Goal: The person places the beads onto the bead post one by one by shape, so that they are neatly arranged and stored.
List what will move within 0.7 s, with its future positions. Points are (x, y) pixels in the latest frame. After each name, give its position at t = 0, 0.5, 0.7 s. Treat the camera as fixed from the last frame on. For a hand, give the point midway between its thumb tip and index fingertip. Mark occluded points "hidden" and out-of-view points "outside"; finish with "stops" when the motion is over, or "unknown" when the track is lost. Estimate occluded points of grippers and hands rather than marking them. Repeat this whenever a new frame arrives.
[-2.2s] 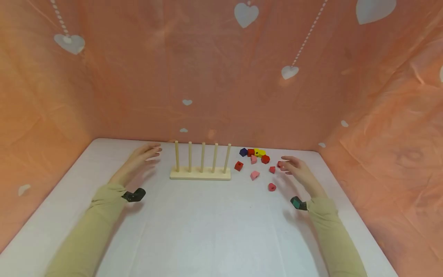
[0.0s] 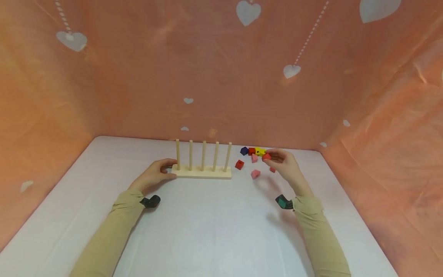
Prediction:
small coral-red bead: (267, 157) (243, 135) (224, 132)
right hand: (262, 157) (238, 136) (220, 132)

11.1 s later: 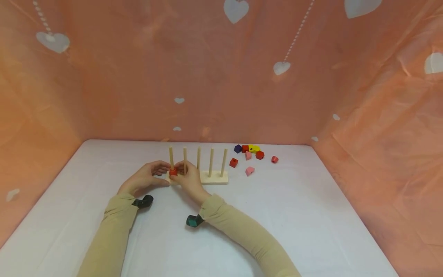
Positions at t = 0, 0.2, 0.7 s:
right hand: (169, 171) (172, 171) (187, 176)

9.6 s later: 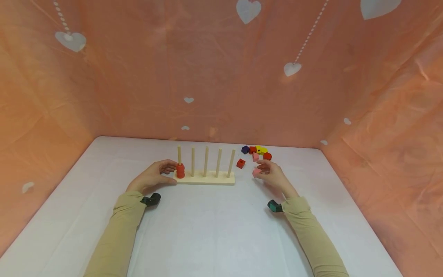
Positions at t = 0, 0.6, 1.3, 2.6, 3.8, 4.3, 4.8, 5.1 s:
pink trapezoid bead: (256, 172) (258, 175) (259, 176) (247, 148) (190, 146) (192, 148) (192, 161) (192, 169)
right hand: (253, 169) (253, 173) (253, 177) (244, 149) (185, 147) (188, 148) (191, 159) (190, 168)

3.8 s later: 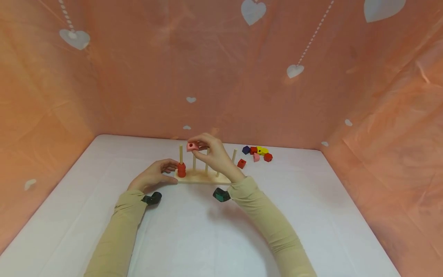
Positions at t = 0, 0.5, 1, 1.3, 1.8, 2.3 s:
pink trapezoid bead: (192, 146) (194, 147) (194, 161) (194, 169) (193, 174) (194, 173)
right hand: (188, 147) (191, 148) (193, 158) (192, 168) (194, 172) (203, 172)

